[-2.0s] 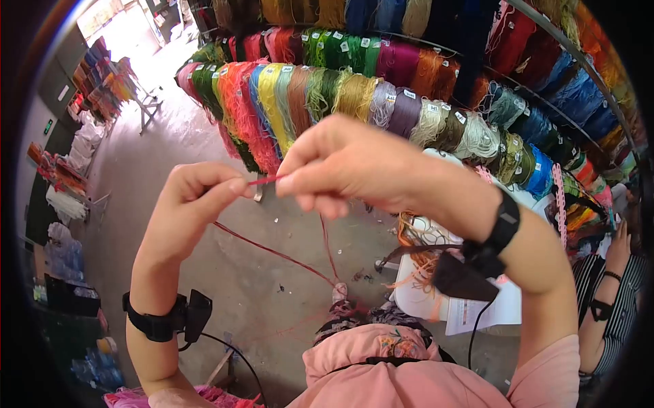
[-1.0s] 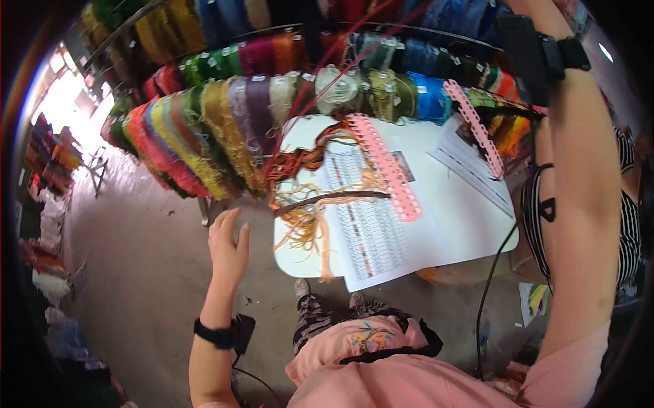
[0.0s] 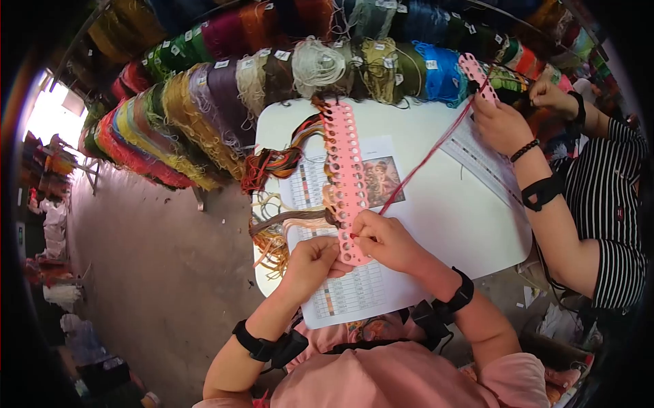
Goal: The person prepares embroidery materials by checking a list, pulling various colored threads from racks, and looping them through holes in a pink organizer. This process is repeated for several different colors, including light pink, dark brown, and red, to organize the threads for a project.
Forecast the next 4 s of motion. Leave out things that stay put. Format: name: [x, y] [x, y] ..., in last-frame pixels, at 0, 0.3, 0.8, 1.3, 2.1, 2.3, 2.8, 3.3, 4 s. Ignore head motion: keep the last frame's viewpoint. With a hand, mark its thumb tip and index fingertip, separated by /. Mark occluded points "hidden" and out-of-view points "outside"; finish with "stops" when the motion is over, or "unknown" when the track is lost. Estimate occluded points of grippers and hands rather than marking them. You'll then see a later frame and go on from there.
pink perforated thread organizer: [346, 182] [339, 181] [332, 181] [334, 188] [328, 189] [320, 169] [318, 144] [317, 138] [323, 133]
dark red thread bundle: [421, 163] [383, 180] [379, 167] [372, 187] [299, 218] stops
left hand: [340, 248]/[348, 250] [331, 246]/[343, 245] [331, 242]/[337, 239] [325, 254]/[338, 249] [272, 283]/[282, 263] [314, 281]/[323, 257] [298, 279]/[305, 257] [238, 72]/[242, 71] outside
right hand: [360, 239]/[361, 230] [346, 233]/[346, 224] [340, 239]/[340, 227] [349, 247]/[347, 237] [334, 260]/[335, 231] [348, 236]/[344, 210] [343, 199]/[344, 183] [340, 203]/[342, 189] [344, 201]/[343, 191]

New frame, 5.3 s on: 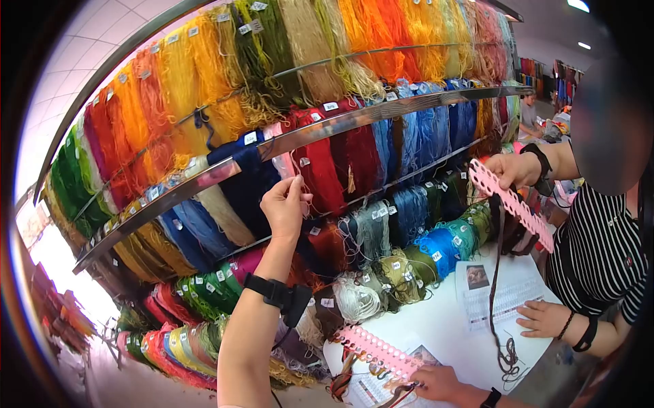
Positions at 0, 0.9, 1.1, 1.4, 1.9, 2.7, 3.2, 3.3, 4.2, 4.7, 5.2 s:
thin red thread: [297, 175] outside outside outside outside [382, 352] [298, 232] [283, 215] [288, 134] [277, 137] [284, 128]
left hand: [299, 178]/[303, 180] outside outside outside outside outside [276, 263]/[287, 261] [275, 256]/[285, 254] [275, 134]/[275, 129] [281, 134]/[288, 134] [294, 131]/[295, 140]
right hand: [416, 387]/[413, 380] outside outside outside outside [416, 276]/[414, 281] [334, 144]/[332, 141] [321, 142]/[314, 139] [309, 153]/[310, 153] [300, 156]/[300, 154] [298, 155]/[300, 153]

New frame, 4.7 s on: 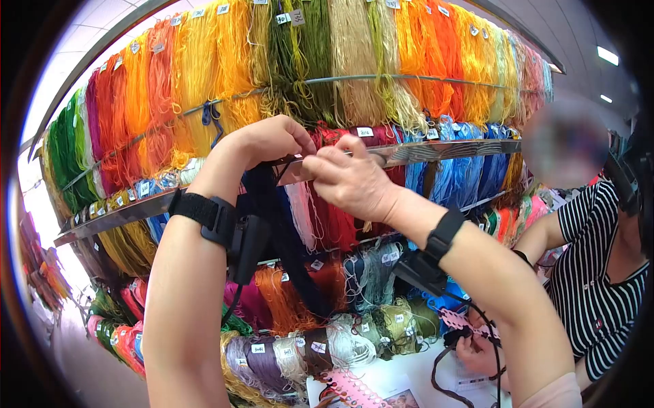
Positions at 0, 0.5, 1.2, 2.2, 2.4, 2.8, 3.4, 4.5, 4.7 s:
thin red thread: [298, 159] [309, 149] hidden hidden hidden hidden hidden hidden hidden
thin red thread: hidden hidden hidden hidden [350, 168] [380, 221] outside outside outside
left hand: [304, 156]/[312, 158] [320, 155]/[319, 167] [317, 125]/[328, 122] [314, 132]/[319, 127] [301, 127]/[304, 121] [353, 321]/[362, 305] unknown
right hand: [323, 190]/[323, 187] [320, 187]/[322, 185] [359, 191]/[358, 186] [346, 176]/[348, 178] [347, 175]/[350, 175] [399, 259]/[401, 263] unknown

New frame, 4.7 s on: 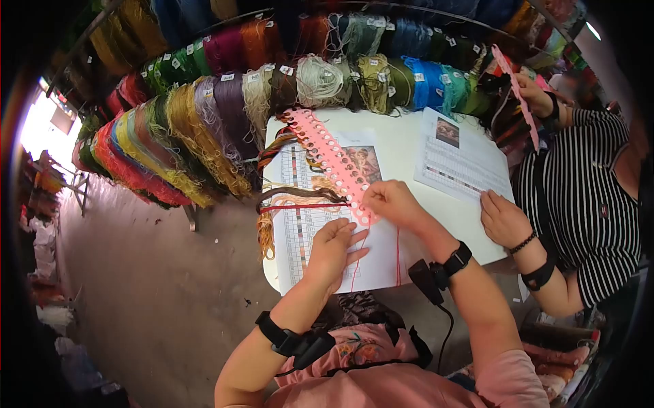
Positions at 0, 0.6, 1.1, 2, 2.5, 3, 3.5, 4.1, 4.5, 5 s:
pink perforated thread organizer: [333, 164] [334, 170] [332, 171] [331, 164] [341, 161] [333, 165] [354, 202] outside outside outside
printed color chart sheet: [335, 214] [335, 214] [335, 214] [335, 214] [335, 214] [328, 217] [314, 250] [266, 333] [321, 387] outside
thin red thread: [366, 240] [361, 252] [374, 240] [310, 225] [310, 225] [310, 225] [310, 225] hidden hidden hidden
left hand: [349, 228]/[354, 223] [354, 216]/[356, 216] [357, 228]/[360, 226] [309, 264]/[316, 238] [311, 258]/[314, 232] [291, 258]/[282, 243] [265, 281]/[272, 275] [242, 340]/[262, 319] outside outside
right hand: [367, 202]/[367, 202] [362, 210]/[362, 209] [368, 222]/[364, 214] [350, 220]/[363, 186] [363, 186]/[368, 178] [362, 186]/[366, 181] [385, 269]/[385, 262] outside outside unknown

